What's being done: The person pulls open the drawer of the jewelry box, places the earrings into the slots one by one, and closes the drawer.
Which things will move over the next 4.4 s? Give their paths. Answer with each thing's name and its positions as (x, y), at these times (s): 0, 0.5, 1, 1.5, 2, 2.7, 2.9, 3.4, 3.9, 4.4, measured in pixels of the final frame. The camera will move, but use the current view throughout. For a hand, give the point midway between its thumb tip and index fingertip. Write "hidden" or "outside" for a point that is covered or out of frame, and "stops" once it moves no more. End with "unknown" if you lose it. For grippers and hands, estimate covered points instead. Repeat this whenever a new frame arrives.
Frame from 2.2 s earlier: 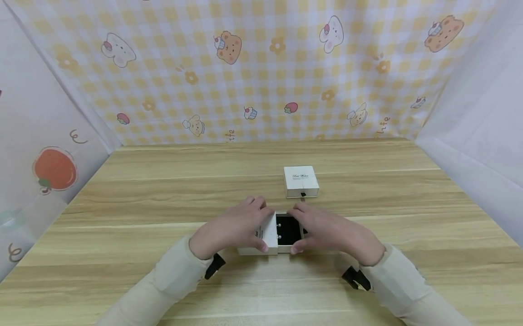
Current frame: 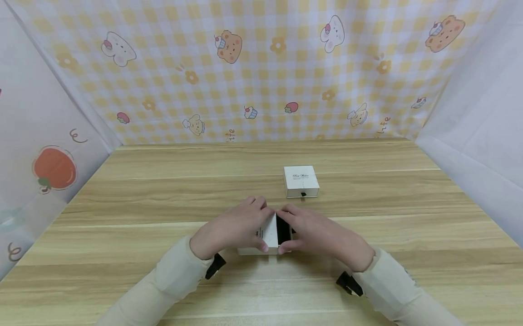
right hand: (274, 232) (278, 219) (293, 229) stops

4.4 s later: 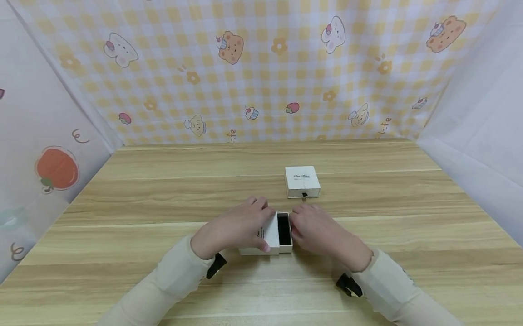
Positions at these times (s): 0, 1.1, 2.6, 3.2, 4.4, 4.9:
left hand: (269, 236) (268, 235) (269, 235) (269, 234) (269, 230) (261, 218)
right hand: (293, 231) (291, 232) (280, 232) (278, 228) stops

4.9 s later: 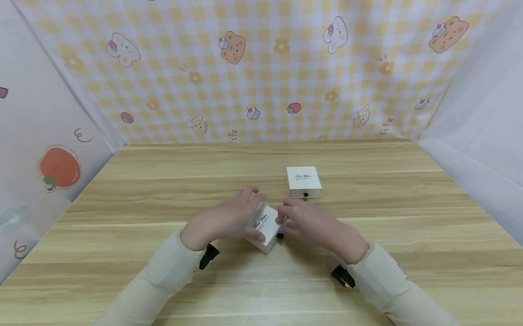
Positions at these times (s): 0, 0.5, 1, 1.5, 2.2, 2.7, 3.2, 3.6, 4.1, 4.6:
white jewelry box with sliding drawer: (261, 226) (261, 222) (262, 220) (262, 218) (265, 206) (266, 195) (268, 188) (269, 185) stops
left hand: (262, 218) (255, 230) (255, 228) (254, 227) (258, 215) (261, 199) (263, 191) (263, 188) stops
right hand: (277, 230) (276, 230) (277, 229) (277, 229) (281, 220) (278, 208) (277, 200) (277, 198) stops

